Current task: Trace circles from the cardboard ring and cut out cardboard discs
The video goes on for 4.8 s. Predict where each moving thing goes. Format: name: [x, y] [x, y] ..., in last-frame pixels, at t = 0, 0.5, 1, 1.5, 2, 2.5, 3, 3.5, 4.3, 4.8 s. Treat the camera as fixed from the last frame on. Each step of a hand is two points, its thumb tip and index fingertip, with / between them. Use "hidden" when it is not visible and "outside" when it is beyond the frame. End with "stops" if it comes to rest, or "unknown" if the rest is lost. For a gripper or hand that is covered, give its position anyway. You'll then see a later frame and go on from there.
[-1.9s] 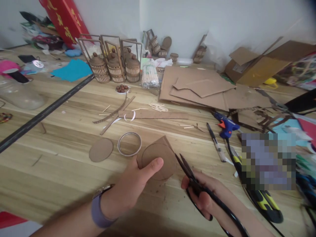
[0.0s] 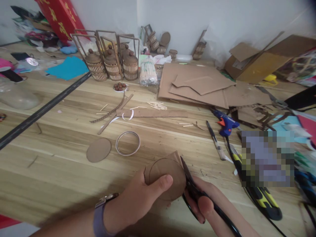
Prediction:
left hand: [173, 173]/[171, 157] [175, 172]/[180, 171] [175, 174]/[178, 179] [176, 173]/[179, 175] [176, 174]/[180, 176] [177, 174]/[180, 175] [176, 175]/[178, 181] [178, 175]/[180, 182] [183, 178]/[186, 186] [180, 177]/[185, 185]
right hand: [205, 206]/[188, 207] [204, 201]/[177, 196] [204, 214]/[176, 200] [203, 204]/[183, 203] [211, 204]/[186, 204] [204, 202]/[183, 203] [201, 203]/[184, 203] [202, 202]/[185, 207] [211, 205]/[184, 203] [202, 200]/[185, 203]

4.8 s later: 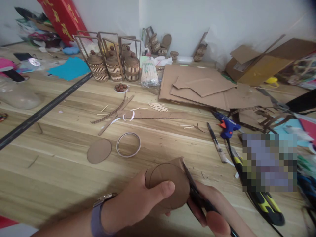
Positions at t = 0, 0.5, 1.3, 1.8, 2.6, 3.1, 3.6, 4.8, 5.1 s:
left hand: [181, 180]/[185, 188] [183, 182]/[185, 191] [178, 181]/[179, 176] [174, 172]/[172, 168] [178, 178]/[179, 178] [176, 176]/[176, 174] [177, 176]/[176, 174] [177, 180]/[176, 176] [177, 180]/[174, 177]
right hand: [203, 204]/[186, 207] [211, 210]/[186, 208] [208, 211]/[193, 212] [199, 213]/[186, 207] [203, 210]/[188, 209] [199, 209]/[186, 209] [199, 206]/[187, 211] [206, 212]/[186, 211] [209, 216]/[187, 213]

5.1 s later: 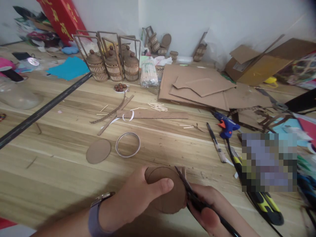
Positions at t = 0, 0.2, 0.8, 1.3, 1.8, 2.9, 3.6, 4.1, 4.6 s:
left hand: [176, 180]/[173, 177] [177, 181]/[175, 181] [175, 181]/[174, 180] [177, 183]/[177, 184] [177, 184]/[177, 188] [177, 184]/[175, 186] [177, 185]/[173, 183] [178, 186]/[174, 182] [178, 188]/[175, 183]
right hand: [208, 216]/[187, 213] [206, 216]/[187, 214] [198, 210]/[190, 216] [192, 200]/[194, 210] [214, 215]/[198, 214] [210, 212]/[186, 217] [201, 213]/[188, 217] [203, 210]/[195, 218] [200, 205]/[201, 218]

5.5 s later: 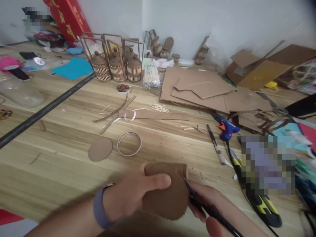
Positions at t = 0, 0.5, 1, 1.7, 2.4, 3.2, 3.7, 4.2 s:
cardboard piece with traced circle: [166, 190] [170, 193] [172, 202] [166, 184] [170, 192] [171, 196] stops
black scissors: [196, 199] [210, 183] [198, 186] [206, 198] [199, 198] [197, 202] hidden hidden
left hand: [171, 177]/[176, 175] [179, 184]/[180, 181] [184, 198]/[188, 193] [174, 176]/[173, 169] [181, 189]/[178, 184] [183, 191]/[181, 189] [181, 192]/[179, 189] [181, 192]/[179, 188]
right hand: [211, 219]/[183, 209] [192, 185]/[192, 185] [181, 182]/[179, 183] [203, 211]/[203, 219] [222, 224]/[195, 213] [195, 202]/[196, 213] unknown

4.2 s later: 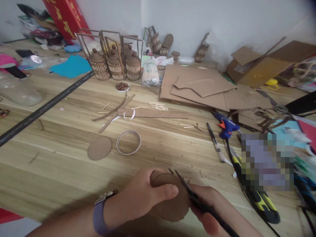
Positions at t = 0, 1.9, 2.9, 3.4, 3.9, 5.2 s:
cardboard piece with traced circle: [170, 196] [170, 198] [170, 199] [169, 200] [170, 200] [169, 202]
left hand: [181, 190]/[179, 186] [183, 199]/[178, 191] [184, 199]/[175, 199] [181, 202]/[173, 199] [181, 201]/[173, 199] [182, 206]/[177, 200]

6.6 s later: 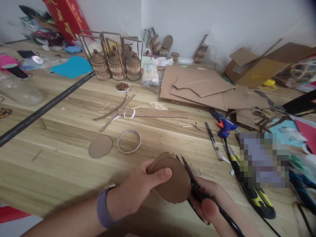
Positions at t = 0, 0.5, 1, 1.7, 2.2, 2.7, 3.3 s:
cardboard piece with traced circle: [171, 178] [169, 177] [174, 195] [164, 168] [167, 175] [169, 179] [169, 181]
black scissors: [198, 192] [216, 179] [204, 185] [196, 189] [194, 186] stops
left hand: [174, 169]/[174, 166] [174, 168]/[171, 162] [180, 187]/[177, 178] [167, 159]/[165, 156] [170, 165]/[167, 160] [174, 171]/[174, 165] [176, 171]/[176, 167]
right hand: [204, 201]/[194, 208] [195, 175]/[192, 172] [190, 181]/[185, 185] [205, 192]/[182, 199] [206, 190]/[185, 203] unknown

